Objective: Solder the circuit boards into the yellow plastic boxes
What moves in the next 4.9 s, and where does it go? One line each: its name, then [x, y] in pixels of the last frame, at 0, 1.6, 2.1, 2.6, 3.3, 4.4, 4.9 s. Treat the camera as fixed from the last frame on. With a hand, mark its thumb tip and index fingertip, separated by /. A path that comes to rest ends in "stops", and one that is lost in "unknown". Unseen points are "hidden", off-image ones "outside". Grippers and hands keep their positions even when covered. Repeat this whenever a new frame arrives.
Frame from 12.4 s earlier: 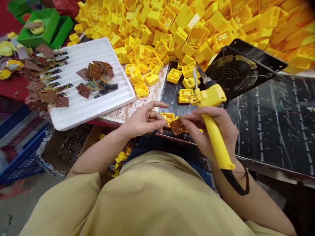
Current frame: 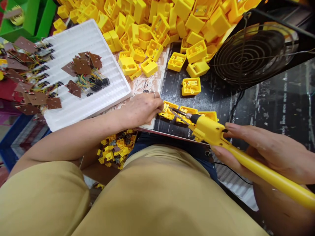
yellow soldering gun: hidden hidden [236, 95] [210, 95] [206, 95] [202, 98] [196, 98]
yellow plastic box: [187, 115] [187, 115] [187, 115] [187, 115] [187, 115] [187, 115] [168, 116]
brown wired circuit board: hidden hidden hidden hidden outside [145, 68] [144, 69]
left hand: [158, 108]/[157, 111] [155, 107]/[156, 112] [167, 114]/[175, 101] [106, 73]/[109, 77] outside/[130, 12] [150, 106]/[142, 103] [157, 112]/[155, 113]

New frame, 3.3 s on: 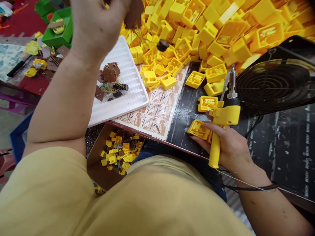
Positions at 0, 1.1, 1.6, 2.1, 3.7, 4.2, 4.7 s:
yellow soldering gun: [225, 115] [222, 119] [216, 118] [241, 167] hidden [220, 153] [242, 151]
yellow plastic box: [199, 129] [199, 129] [184, 130] stops
brown wired circuit board: [134, 14] [165, 82] [166, 84] stops
left hand: [171, 28]/[164, 37] [165, 117]/[156, 113] [172, 124]/[170, 125] [173, 128]/[172, 130] [171, 121]/[171, 123] [175, 123]/[174, 123] [174, 122]/[174, 124]
right hand: [194, 137]/[203, 126] [189, 144]/[199, 129] [183, 139]/[191, 127] [243, 188]/[255, 162] unknown

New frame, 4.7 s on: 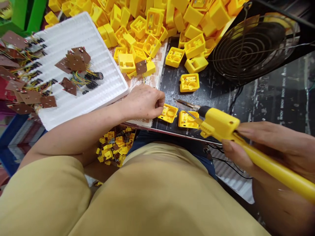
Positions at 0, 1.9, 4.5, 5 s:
left hand: [157, 107]/[158, 109] [159, 107]/[158, 110] [159, 112]/[156, 115] [161, 119]/[167, 101]

